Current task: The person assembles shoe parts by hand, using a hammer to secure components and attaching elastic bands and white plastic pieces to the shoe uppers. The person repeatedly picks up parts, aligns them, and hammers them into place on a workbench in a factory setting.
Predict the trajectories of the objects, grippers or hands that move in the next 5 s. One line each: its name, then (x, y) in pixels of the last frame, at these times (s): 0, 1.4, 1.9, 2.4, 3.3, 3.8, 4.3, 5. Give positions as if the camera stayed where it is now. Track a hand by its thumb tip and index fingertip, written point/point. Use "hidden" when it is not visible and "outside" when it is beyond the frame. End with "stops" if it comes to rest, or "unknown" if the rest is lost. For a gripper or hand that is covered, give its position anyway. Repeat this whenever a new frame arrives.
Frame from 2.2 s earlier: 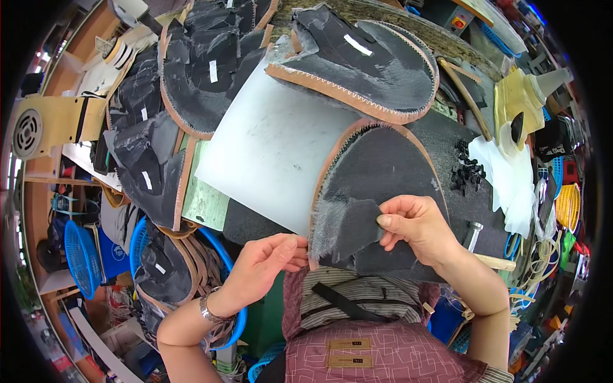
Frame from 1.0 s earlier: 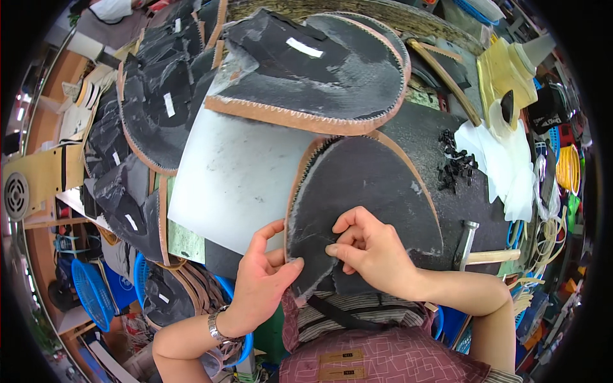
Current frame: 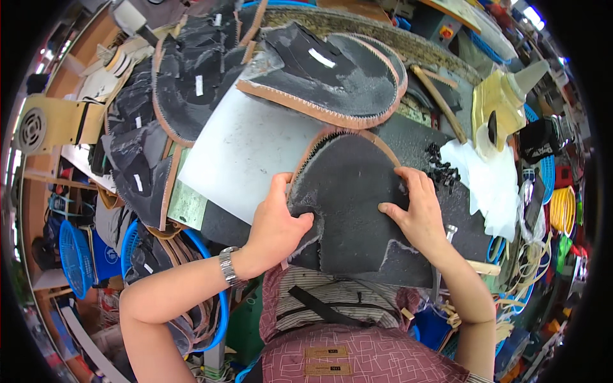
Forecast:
black shoe upper with tan trim: (350, 201) (354, 66) stops
black shoe upper with tan trim: (140, 180) (144, 182) (114, 195) (143, 216) (168, 221) (163, 226) (164, 230) (122, 260)
black shoe upper with tan trim: (134, 123) (134, 123) (134, 123) (134, 123) (149, 155) (147, 174) (165, 164) (167, 166)
left hand: (310, 215)/(293, 178) (143, 160)/(132, 134) (120, 186)/(120, 183) (127, 239)/(127, 228) (173, 176)/(169, 171) (170, 196)/(163, 190) (182, 205)/(176, 194) (111, 260)/(113, 260)
right hand: (385, 209)/(400, 170) (373, 107)/(374, 84) (143, 170)/(133, 151) (147, 189)/(157, 182) (181, 149)/(174, 153) (158, 175)/(168, 164) (185, 145)/(190, 138) (184, 139)/(188, 138)

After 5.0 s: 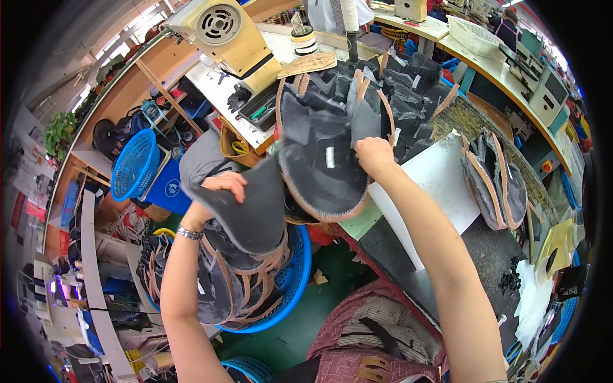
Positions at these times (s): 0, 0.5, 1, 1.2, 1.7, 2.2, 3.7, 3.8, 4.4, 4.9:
black shoe upper with tan trim: (249, 209) (280, 225) (434, 268) (483, 333) (456, 319) (447, 326) (452, 329) (451, 328) (454, 324) (457, 321)
black shoe upper with tan trim: (329, 161) (326, 148) (323, 132) stops
steel hammer with pale wooden handle: (494, 346) (494, 346) (494, 346) (494, 346) (494, 346) (494, 346) (494, 346) (494, 346) (487, 326) (473, 333)
small clear cup: hidden hidden hidden hidden (582, 245) (556, 252) hidden hidden hidden hidden
left hand: (239, 201)/(235, 201) (274, 193)/(286, 170) (481, 215)/(463, 179) (446, 346)/(490, 289) (447, 289)/(438, 279) (434, 298)/(432, 283) (447, 292)/(449, 285) (447, 293)/(449, 285) (451, 289)/(459, 284) (437, 299)/(450, 292)
right hand: (364, 153)/(364, 154) (334, 198)/(342, 166) (454, 295)/(453, 289) (489, 348)/(497, 332) unknown

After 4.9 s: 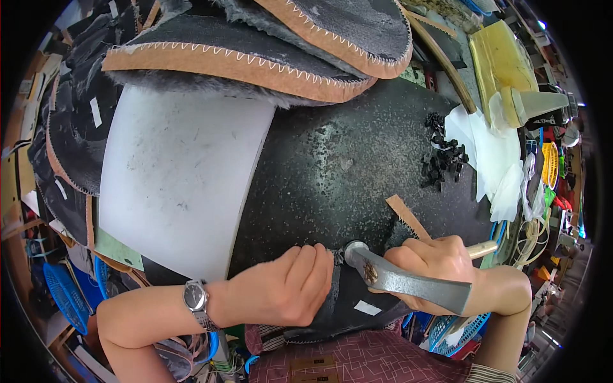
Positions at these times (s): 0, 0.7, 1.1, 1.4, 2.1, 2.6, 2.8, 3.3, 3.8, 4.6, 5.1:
black shoe upper with tan trim: (362, 297) (358, 298) (360, 303) (358, 304) (348, 318) (350, 317) (351, 318) (360, 322) (346, 323) (330, 331) (319, 330)
steel hammer with pale wooden handle: (412, 278) (400, 272) (394, 280) (402, 257) (421, 309) (415, 309) (415, 310) (408, 310) (404, 309) (373, 333) (362, 333)
left hand: (307, 277)/(321, 257) (317, 278)/(321, 264) (322, 277)/(324, 266) (328, 281)/(327, 257) (345, 276)/(346, 275) (328, 295)/(353, 279) (334, 297)/(351, 279) (336, 294)/(343, 278) (314, 308)/(326, 293) (293, 317)/(304, 301) (279, 310)/(290, 293)
right hand: (396, 281)/(399, 264) (393, 275)/(397, 260) (393, 272)/(392, 256) (380, 266)/(387, 251) (395, 312)/(409, 294) (403, 308)/(408, 295) (403, 308)/(409, 294) (400, 307)/(407, 296) (393, 312)/(403, 298) (377, 329)/(380, 320) (369, 328)/(368, 319)

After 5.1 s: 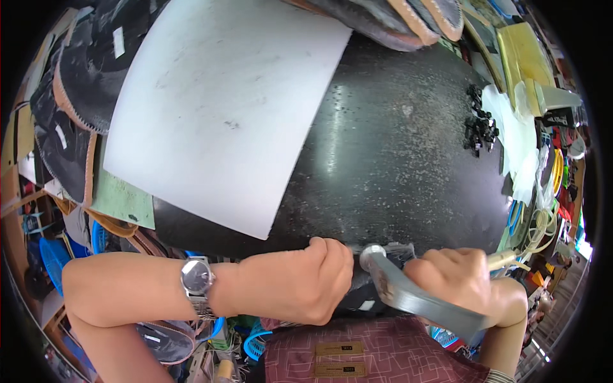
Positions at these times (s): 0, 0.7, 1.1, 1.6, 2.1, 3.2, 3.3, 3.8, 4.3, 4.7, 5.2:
black shoe upper with tan trim: (364, 295) (363, 288) (363, 285) (372, 295) (364, 286) (379, 300) (381, 290) (495, 13) outside outside outside
black shoe upper with tan trim: (63, 144) (63, 144) (63, 144) (63, 144) (63, 144) (63, 144) (63, 144) (63, 144) (67, 147) (74, 169) (92, 248)
steel hammer with pale wooden handle: (420, 292) (420, 281) (422, 281) (417, 283) (424, 274) (411, 284) (431, 266) hidden outside outside (139, 147)
left hand: (317, 274)/(333, 252) (328, 270)/(343, 251) (330, 269)/(342, 249) (342, 268)/(343, 251) (338, 263)/(343, 248) (356, 294)/(356, 270) (358, 289)/(358, 262) unknown
right hand: (416, 291)/(420, 279) (411, 283)/(414, 261) (413, 281)/(416, 263) (416, 273)/(415, 257) (416, 280)/(413, 252) (411, 273)/(412, 259) (418, 268)/(425, 253) unknown

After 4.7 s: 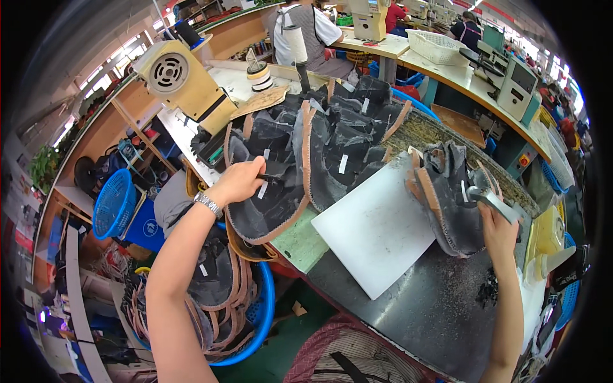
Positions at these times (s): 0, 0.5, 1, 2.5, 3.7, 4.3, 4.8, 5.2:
black shoe upper with tan trim: (265, 194) (248, 241) (238, 299) (243, 273) (463, 381) (422, 365) (415, 368) (414, 366)
black shoe upper with tan trim: (268, 148) (268, 148) (256, 215) (268, 218) (254, 199) stops
steel hammer with pale wooden handle: (493, 202) (359, 233) (303, 226) (287, 310) (509, 355) (446, 378) (458, 360) (458, 357)
left hand: (258, 184)/(262, 170) (219, 236)/(231, 228) (189, 304)/(205, 296) (248, 216)/(235, 213) (463, 371)/(458, 365) (425, 336)/(431, 320) (413, 348)/(425, 340) (416, 344)/(426, 333)
right hand: (482, 207)/(484, 203) (311, 231)/(320, 219) (272, 216)/(274, 215) (271, 312)/(269, 307) outside/(491, 361) (442, 381)/(447, 368) (454, 363)/(460, 350) (454, 358)/(459, 347)

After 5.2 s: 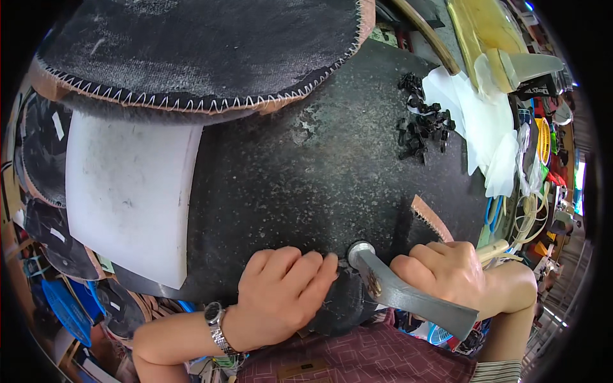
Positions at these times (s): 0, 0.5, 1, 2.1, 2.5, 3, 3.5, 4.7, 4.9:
black shoe upper with tan trim: (347, 299) (361, 297) (359, 301) (367, 302) (364, 307) (362, 319) (323, 309) (306, 322) (302, 327)
steel hammer with pale wooden handle: (412, 289) (414, 291) (410, 291) (412, 290) (405, 294) (453, 286) (399, 290) (377, 308) (365, 315)
left hand: (323, 283)/(330, 262) (332, 278)/(335, 268) (332, 282)/(337, 267) (336, 288)/(338, 273) (345, 295)/(337, 273) (370, 291)/(382, 270) (312, 268)/(324, 259) (285, 306)/(289, 286) (275, 308)/(270, 293)
right hand: (405, 287)/(408, 272) (410, 285)/(403, 268) (408, 287)/(400, 269) (413, 284)/(405, 269) (410, 283)/(405, 267) (424, 305)/(425, 289) (386, 296)/(390, 277) (378, 300)/(377, 284) (367, 307)/(367, 295)

